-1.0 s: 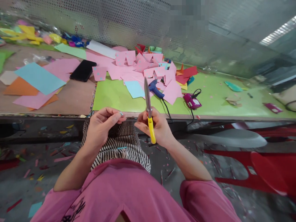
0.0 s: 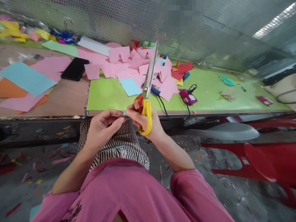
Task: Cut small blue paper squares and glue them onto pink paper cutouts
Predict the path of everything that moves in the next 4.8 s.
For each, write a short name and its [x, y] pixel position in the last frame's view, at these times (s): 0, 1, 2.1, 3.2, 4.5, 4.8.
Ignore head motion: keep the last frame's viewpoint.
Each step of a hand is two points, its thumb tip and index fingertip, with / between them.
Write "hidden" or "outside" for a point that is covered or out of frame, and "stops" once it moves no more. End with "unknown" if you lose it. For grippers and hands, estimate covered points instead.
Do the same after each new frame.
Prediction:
scissors with yellow and red handles: [146, 97] [137, 124] [137, 129] [144, 114] [158, 95] [154, 92]
small blue paper square: [125, 113] [113, 112] [109, 119] [115, 111] hidden hidden
left hand: [124, 118]/[122, 115] [113, 110]/[109, 113] [114, 118]/[109, 118] [116, 109]/[112, 112] [127, 85]/[126, 86] [111, 73]/[110, 75]
right hand: [124, 110]/[137, 108] [127, 136]/[138, 120] [130, 141]/[139, 123] [131, 125]/[141, 117] [153, 101]/[157, 94] [152, 99]/[155, 95]

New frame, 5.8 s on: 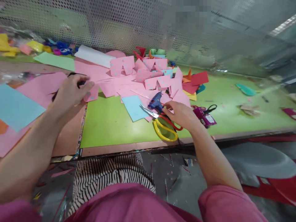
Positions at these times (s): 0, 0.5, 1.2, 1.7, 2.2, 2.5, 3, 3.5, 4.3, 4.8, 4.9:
blue hot glue gun: [157, 102] [162, 100] [182, 97] [128, 94] [122, 100] stops
pink paper cutout with blue dots: [99, 89] [99, 89] [99, 89] [103, 96] [103, 96] [104, 97] stops
left hand: [96, 83]/[92, 82] [98, 88]/[96, 86] [99, 90]/[97, 89] [100, 92]/[100, 93] [101, 91]/[101, 93] [101, 92]/[102, 93] [95, 89]/[102, 94] [92, 84]/[102, 93] [100, 92]/[103, 94] stops
right hand: [164, 109]/[164, 106] [164, 109]/[164, 102] [181, 100]/[168, 104] [126, 97]/[124, 101] [117, 106]/[124, 109] stops

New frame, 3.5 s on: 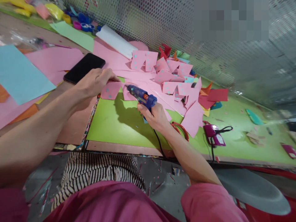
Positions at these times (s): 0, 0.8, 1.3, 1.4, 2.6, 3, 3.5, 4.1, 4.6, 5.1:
blue hot glue gun: [143, 98] [143, 98] [144, 97] [144, 98] [174, 115] [171, 112] stops
small blue paper square: hidden hidden hidden hidden hidden hidden hidden [149, 106] [130, 88] [125, 87]
left hand: [112, 72]/[119, 85] [118, 83]/[118, 86] stops
right hand: [136, 103]/[138, 108] [136, 102]/[137, 105] [136, 102]/[138, 107] [136, 102]/[138, 107] [166, 119]/[172, 117] [161, 118]/[161, 115] [152, 116]/[149, 118] [148, 107]/[150, 108] [131, 88]/[133, 91] [126, 85]/[128, 89]

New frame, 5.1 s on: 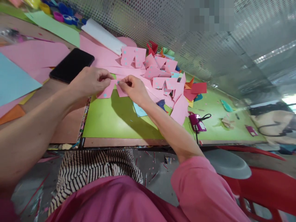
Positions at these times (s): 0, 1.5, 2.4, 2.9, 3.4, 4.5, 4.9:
blue hot glue gun: [161, 105] [161, 105] [165, 112] [167, 112] [180, 109] [243, 110] outside
pink paper cutout with blue dots: [115, 86] [116, 87] [119, 86] [124, 86] stops
left hand: [109, 80]/[110, 82] [109, 80]/[110, 80] [121, 78]/[112, 79] [121, 77]/[114, 82] [114, 62]/[113, 71] [123, 96]/[118, 95] [176, 89]/[172, 90]
right hand: [118, 81]/[121, 85] [124, 91]/[116, 86] [162, 118]/[164, 111] [160, 118]/[163, 111] [173, 114]/[176, 100] [197, 117]/[189, 107] [231, 153]/[219, 144]

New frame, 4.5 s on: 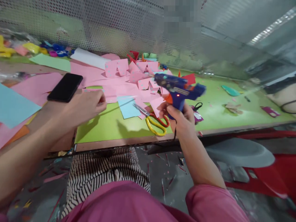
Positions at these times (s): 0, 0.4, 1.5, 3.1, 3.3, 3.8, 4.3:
blue hot glue gun: [179, 91] [229, 123] [122, 97] stops
left hand: [106, 102]/[105, 102] [155, 86]/[154, 89] [103, 88]/[101, 93] [101, 82]/[101, 94] [102, 82]/[101, 93] [103, 91]/[101, 94] [103, 91]/[100, 95]
right hand: [166, 106]/[162, 100] [202, 132]/[194, 127] [118, 104]/[121, 107] [118, 106]/[124, 111] stops

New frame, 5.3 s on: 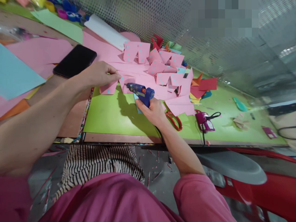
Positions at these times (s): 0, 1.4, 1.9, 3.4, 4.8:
blue hot glue gun: [142, 93] [169, 109] stops
right hand: [135, 99]/[142, 106] [163, 114]/[167, 112] [157, 107]/[155, 107] [127, 85]/[128, 88] [135, 97]/[126, 86]

